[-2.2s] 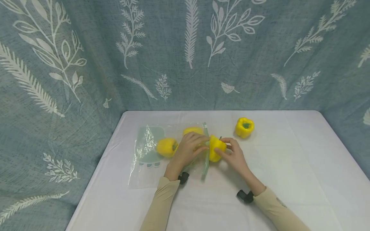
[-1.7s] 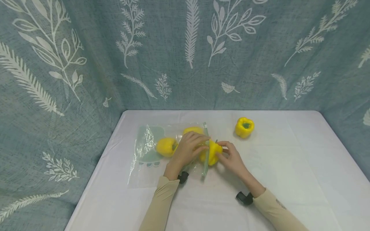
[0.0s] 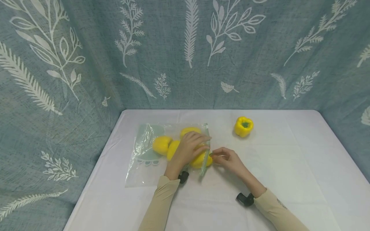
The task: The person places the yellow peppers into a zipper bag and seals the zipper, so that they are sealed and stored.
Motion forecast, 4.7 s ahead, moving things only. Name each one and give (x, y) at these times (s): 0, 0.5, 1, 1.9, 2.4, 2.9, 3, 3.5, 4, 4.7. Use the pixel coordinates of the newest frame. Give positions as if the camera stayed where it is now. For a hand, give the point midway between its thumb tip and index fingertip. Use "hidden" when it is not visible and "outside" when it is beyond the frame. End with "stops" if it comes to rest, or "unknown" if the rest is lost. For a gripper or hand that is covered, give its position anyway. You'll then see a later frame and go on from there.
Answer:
yellow bell pepper: (201, 160) (199, 160) (196, 160) (194, 159) (191, 160) stops
yellow bell pepper: (162, 145) (161, 145) (159, 143) (156, 142) stops
yellow bell pepper: (174, 151) (172, 152) (170, 151) (168, 149) stops
yellow bell pepper: (190, 133) (189, 134) (187, 136) (186, 135) stops
right hand: (205, 154) (204, 154) (201, 156) (198, 158) (198, 159) (199, 159) (200, 158) (210, 149) (225, 137) (238, 127)

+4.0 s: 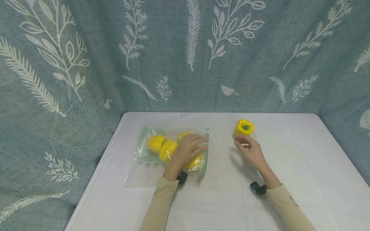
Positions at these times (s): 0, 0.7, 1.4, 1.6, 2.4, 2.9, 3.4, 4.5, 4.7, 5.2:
yellow bell pepper: (244, 129) (244, 130) (244, 130) (244, 130) (243, 132) (240, 133) (232, 136) (215, 143) (213, 144) (212, 144)
right hand: (226, 139) (239, 129) (237, 128) (236, 127) (235, 129) (231, 130) (224, 133) (210, 142) (207, 144) (206, 146)

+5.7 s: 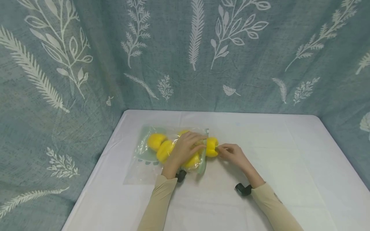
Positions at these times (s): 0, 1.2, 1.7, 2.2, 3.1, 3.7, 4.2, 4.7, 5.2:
yellow bell pepper: (191, 160) (191, 160) (191, 160) (186, 161) (183, 159) (177, 156) stops
yellow bell pepper: (210, 147) (205, 146) (204, 146) (202, 146) (201, 145) (197, 145) stops
yellow bell pepper: (166, 151) (164, 154) (163, 155) (161, 156) (160, 157) (155, 160) (149, 164) stops
yellow bell pepper: (184, 135) (182, 136) (182, 137) (181, 137) (180, 137) (177, 138) (180, 143) stops
right hand: (209, 147) (204, 145) (205, 145) (206, 144) (203, 145) (197, 149) (200, 149) (201, 148) (200, 153)

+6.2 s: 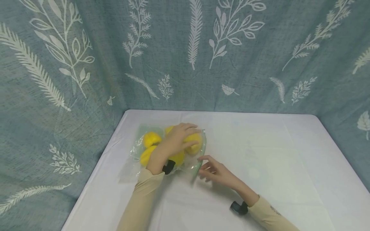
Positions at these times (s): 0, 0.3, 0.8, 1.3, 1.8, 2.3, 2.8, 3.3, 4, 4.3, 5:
clear zipper bag with green seal: (164, 155) (164, 155) (163, 154) (164, 155) (164, 155) (164, 154) (164, 155) (166, 154) (169, 155) (172, 155) (174, 156)
yellow bell pepper: (176, 156) (176, 156) (176, 156) (176, 156) (176, 156) (176, 156) (176, 156) (176, 156) (178, 162) (179, 162) (181, 164)
yellow bell pepper: (149, 156) (149, 156) (149, 156) (149, 156) (149, 156) (149, 156) (149, 156) (163, 158) (164, 163) (165, 164) (166, 165)
yellow bell pepper: (171, 132) (171, 132) (171, 132) (171, 132) (171, 132) (171, 132) (171, 132) (180, 132) (182, 135) (183, 136) (184, 138)
left hand: (192, 135) (193, 129) (196, 124) (198, 122) (199, 123) (196, 126) (196, 129) (196, 131) (197, 123) stops
right hand: (192, 164) (191, 165) (190, 164) (187, 167) (188, 170) (189, 170) (189, 170) (191, 171) (196, 173) (198, 173) (201, 173)

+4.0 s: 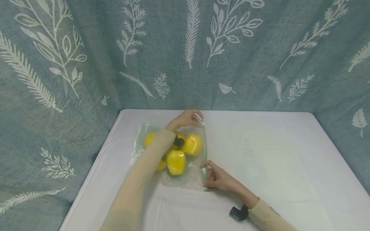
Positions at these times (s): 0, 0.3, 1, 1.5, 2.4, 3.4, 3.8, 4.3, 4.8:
right hand: (194, 174) (196, 173) (199, 173) (201, 165) (198, 147) (200, 130) (199, 125) (198, 126) (198, 130)

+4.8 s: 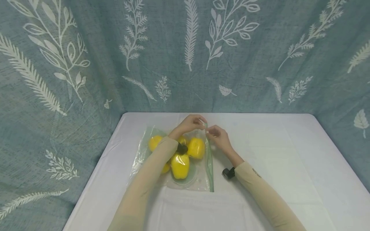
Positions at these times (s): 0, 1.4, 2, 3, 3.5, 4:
right hand: (198, 131) (199, 139) (199, 143) (199, 150) (199, 154) (199, 156)

